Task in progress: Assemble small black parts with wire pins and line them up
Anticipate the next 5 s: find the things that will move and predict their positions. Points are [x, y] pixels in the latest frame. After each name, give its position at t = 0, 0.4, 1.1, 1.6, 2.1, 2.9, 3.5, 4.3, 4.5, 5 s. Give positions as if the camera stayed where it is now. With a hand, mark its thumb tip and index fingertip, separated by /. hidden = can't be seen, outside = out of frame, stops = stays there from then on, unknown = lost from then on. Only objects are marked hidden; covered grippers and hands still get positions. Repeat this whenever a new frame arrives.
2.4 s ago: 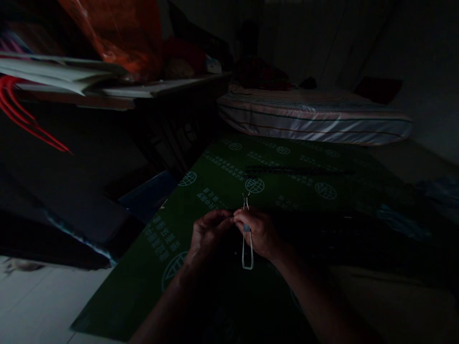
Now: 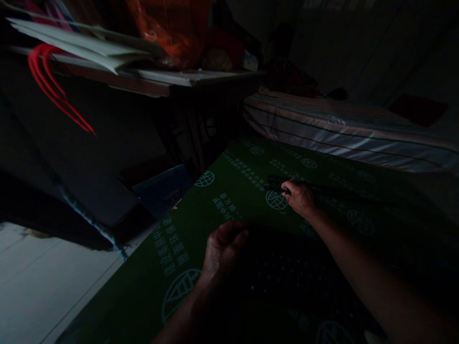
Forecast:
wire keycap puller: [288, 192] [289, 192] [288, 192] [288, 191] [301, 195] [297, 243] [285, 245] [281, 245] [282, 248] [290, 248]
left hand: [247, 232]/[247, 228] [247, 232]/[246, 228] [247, 232]/[247, 228] [248, 232]/[247, 228] [249, 233]/[249, 228] [251, 236]/[250, 230] [251, 236]/[251, 230] [267, 257]/[275, 241] [267, 252]/[276, 242] [268, 253]/[277, 248]
right hand: [284, 194]/[281, 190] [284, 194]/[281, 190] [284, 194]/[281, 190] [285, 195]/[281, 190] [289, 196]/[288, 191] [278, 251]/[283, 249] [269, 254]/[273, 254] [272, 246]/[272, 242] [275, 246]/[273, 243] [280, 248]/[282, 248]

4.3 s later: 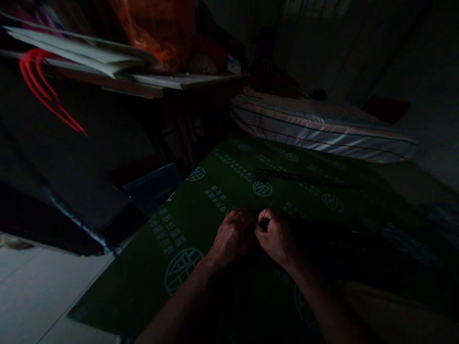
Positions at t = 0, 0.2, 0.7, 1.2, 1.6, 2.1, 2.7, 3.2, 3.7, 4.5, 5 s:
wire keycap puller: [264, 224] [265, 225] [271, 224] [271, 224] [273, 225] [268, 231] [269, 225] [284, 187] [279, 183] stops
small black keycap: hidden hidden hidden [255, 219] [257, 216] [252, 218] [256, 217] [278, 187] [273, 184] stops
left hand: [252, 233]/[259, 221] [252, 230]/[260, 221] [254, 231]/[262, 227] [252, 227]/[255, 225] [255, 226]/[254, 219] [255, 224]/[251, 221] [254, 223]/[252, 220] [233, 210]/[231, 211] stops
right hand: [257, 224]/[257, 222] [259, 224]/[258, 223] [263, 225]/[264, 225] [257, 222]/[261, 228] [263, 217]/[257, 213] [259, 227]/[251, 219] [262, 221]/[256, 216] [277, 190]/[276, 186] [272, 186]/[271, 183] stops

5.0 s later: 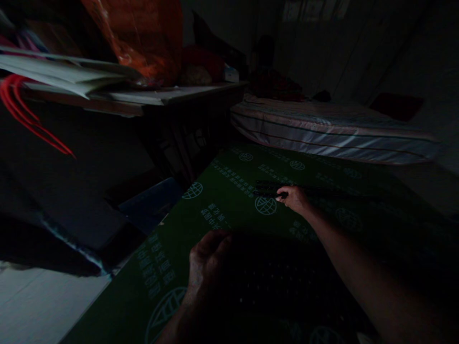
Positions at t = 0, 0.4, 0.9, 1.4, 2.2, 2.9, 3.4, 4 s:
wire keycap puller: [284, 195] [284, 195] [284, 194] [284, 195] [287, 194] [312, 229] [289, 249] [282, 252]
right hand: [277, 199]/[276, 195] [277, 199]/[276, 195] [277, 199]/[275, 195] [277, 199]/[276, 195] [278, 197]/[278, 192] [293, 231]/[294, 231] [272, 258]/[276, 258] [267, 262]/[271, 266]

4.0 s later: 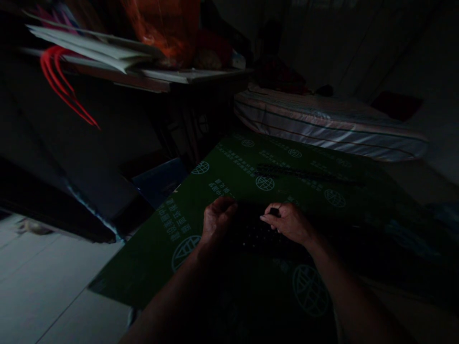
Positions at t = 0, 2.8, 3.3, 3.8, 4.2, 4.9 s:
left hand: [237, 205]/[236, 204] [261, 212]/[257, 209] [262, 215]/[260, 212] [263, 213]/[259, 208] [263, 214]/[261, 210] [265, 214]/[263, 210]
right hand: [262, 218]/[265, 222] [266, 204]/[266, 205] [266, 210]/[264, 212] [265, 213]/[264, 214] [264, 215]/[263, 217] [272, 206]/[266, 204]

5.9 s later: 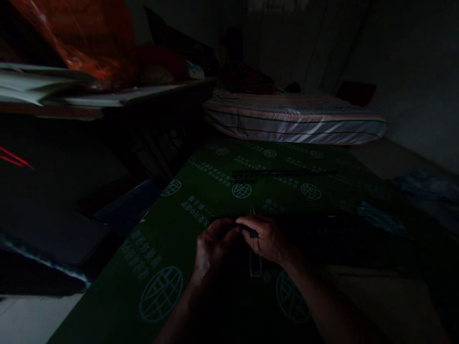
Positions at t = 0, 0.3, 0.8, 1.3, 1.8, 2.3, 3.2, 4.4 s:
wire keycap puller: [253, 233] [251, 235] [266, 204] [267, 187] [264, 186] [263, 185] [263, 185] [280, 179]
small black keycap: [237, 226] [237, 227] [254, 199] [260, 186] [258, 184] [257, 183] [257, 183] hidden
left hand: [238, 230]/[234, 224] [237, 230]/[234, 229] [233, 227]/[232, 226] [221, 222]/[220, 223] [223, 224]/[223, 225] stops
right hand: [243, 232]/[232, 224] [242, 235]/[231, 226] [255, 205]/[250, 199] [261, 189]/[257, 185] [259, 187]/[256, 183] [258, 186]/[255, 181] [257, 186]/[255, 181] [268, 176]/[267, 173]

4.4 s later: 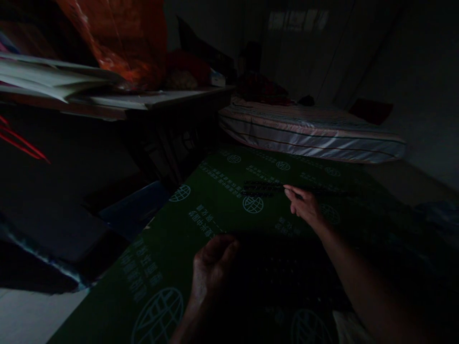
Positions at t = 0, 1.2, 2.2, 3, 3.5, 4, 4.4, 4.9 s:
wire keycap puller: [298, 196] [313, 240] [285, 251] [271, 248] [274, 249] [275, 249] [276, 247] [282, 241]
left hand: [238, 244]/[237, 245] [220, 238]/[219, 237] [223, 239]/[221, 238] [227, 239]/[227, 240] [257, 259]/[265, 247] [259, 255]/[266, 248] [261, 254]/[267, 248] [264, 253]/[267, 245]
right hand: [285, 192]/[283, 187] [292, 239]/[293, 243] [264, 251]/[277, 267] [257, 252]/[267, 264] [264, 251]/[263, 253] [266, 249]/[265, 245] [268, 249]/[267, 246] [269, 242]/[272, 243]

